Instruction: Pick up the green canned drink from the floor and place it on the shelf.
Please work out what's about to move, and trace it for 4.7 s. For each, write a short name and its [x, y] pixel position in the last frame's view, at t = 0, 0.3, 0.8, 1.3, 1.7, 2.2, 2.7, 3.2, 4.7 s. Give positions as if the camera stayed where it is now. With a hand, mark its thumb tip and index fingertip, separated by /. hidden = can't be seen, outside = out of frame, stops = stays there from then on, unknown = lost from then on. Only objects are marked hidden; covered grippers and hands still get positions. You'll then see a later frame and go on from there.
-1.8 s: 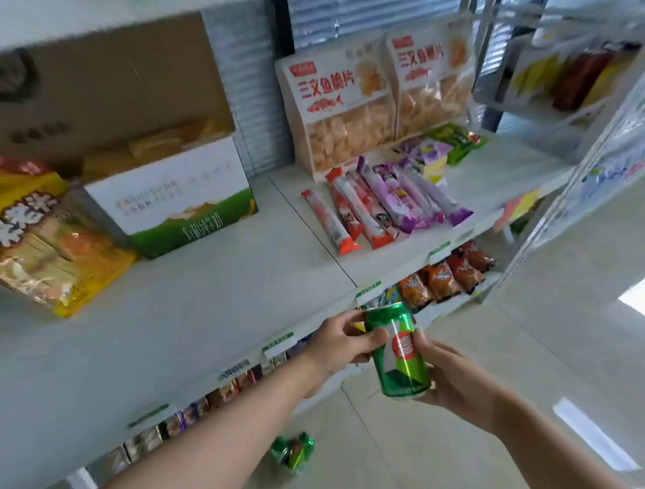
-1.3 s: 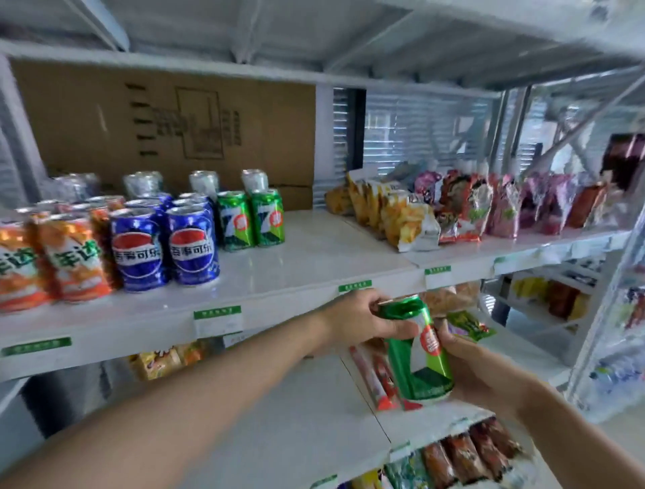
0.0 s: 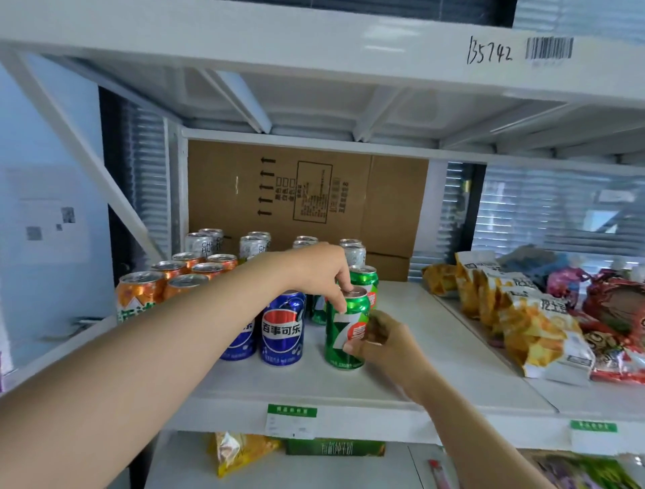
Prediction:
green 7UP can: [348, 329] [329, 317] [325, 311] stops
left hand: [348, 309]/[353, 290] [327, 296]/[330, 281] [323, 290]/[327, 273] [349, 267]/[347, 259] [424, 332]/[426, 332] outside outside outside outside
right hand: [344, 349]/[351, 320] [320, 331]/[334, 308] [318, 327]/[334, 308] [368, 305]/[366, 311] [488, 363]/[472, 366] outside outside outside outside

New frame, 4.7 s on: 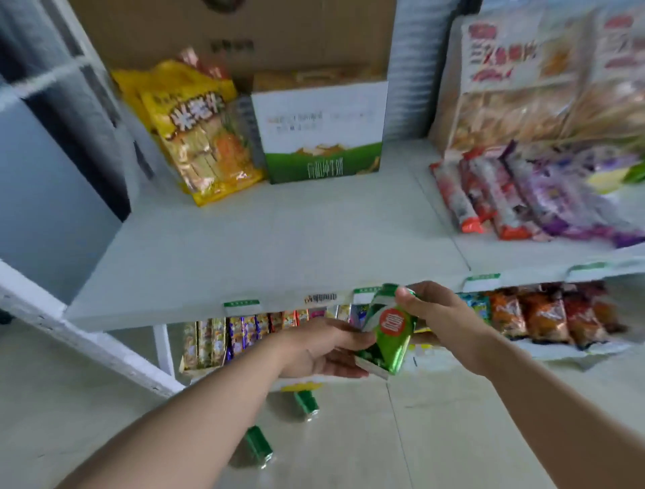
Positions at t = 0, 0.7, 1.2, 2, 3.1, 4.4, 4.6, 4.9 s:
green 7UP can: [386, 331] hidden outside outside outside hidden hidden hidden

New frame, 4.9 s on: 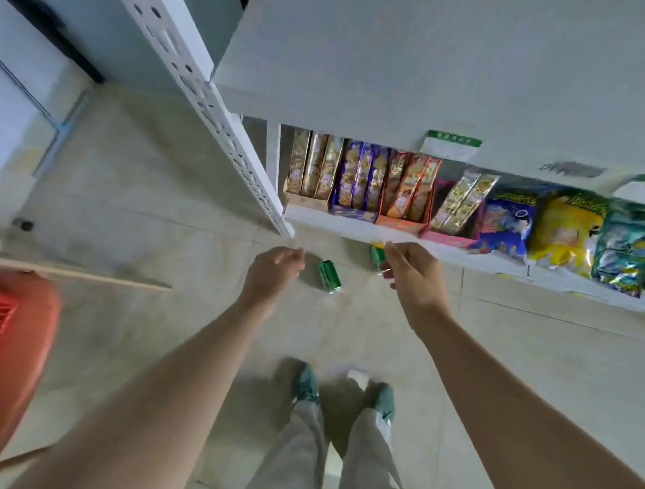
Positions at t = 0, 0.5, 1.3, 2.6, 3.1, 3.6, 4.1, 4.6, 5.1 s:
left hand: [306, 252]/[305, 266] [312, 288]/[313, 294] [324, 275]/[318, 276] unknown
right hand: [388, 245]/[382, 259] [342, 279]/[344, 288] [324, 272]/[331, 274] unknown

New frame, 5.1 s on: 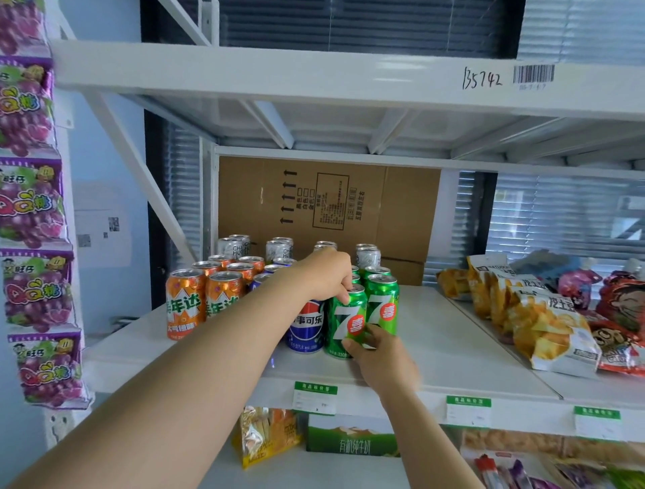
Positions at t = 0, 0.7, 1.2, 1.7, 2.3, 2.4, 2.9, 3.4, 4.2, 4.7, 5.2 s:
green 7UP can: outside outside outside outside outside outside outside outside outside outside [391, 364]
left hand: [349, 298]/[350, 283] [321, 310]/[324, 299] outside outside outside outside outside outside outside [316, 488]/[287, 475] [404, 345]/[402, 312]
right hand: [344, 334]/[358, 324] [404, 332]/[389, 343] outside outside outside outside outside outside outside outside/[280, 487] [381, 368]/[384, 343]

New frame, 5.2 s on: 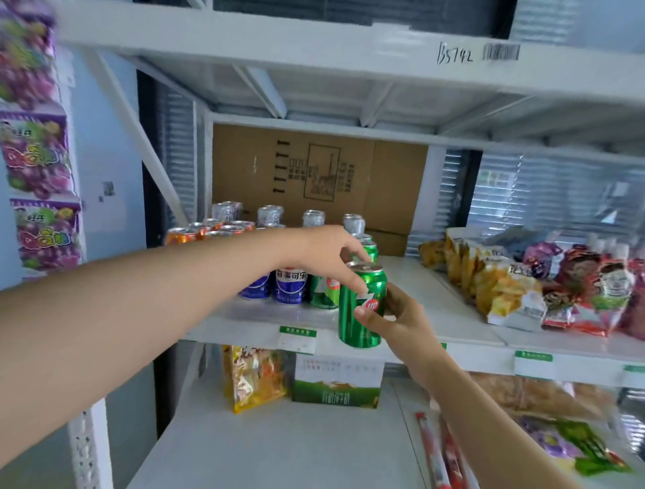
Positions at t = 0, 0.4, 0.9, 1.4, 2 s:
green 7UP can: [362, 305] [380, 291] [370, 286] [367, 281] [365, 280]
left hand: [372, 288]/[375, 264] [390, 269]/[375, 269] [375, 264]/[365, 264] [366, 259]/[376, 249] [362, 258]/[373, 246]
right hand: [354, 308]/[358, 290] [366, 293]/[379, 275] [370, 299]/[371, 289] [360, 292]/[379, 283] [357, 289]/[363, 288]

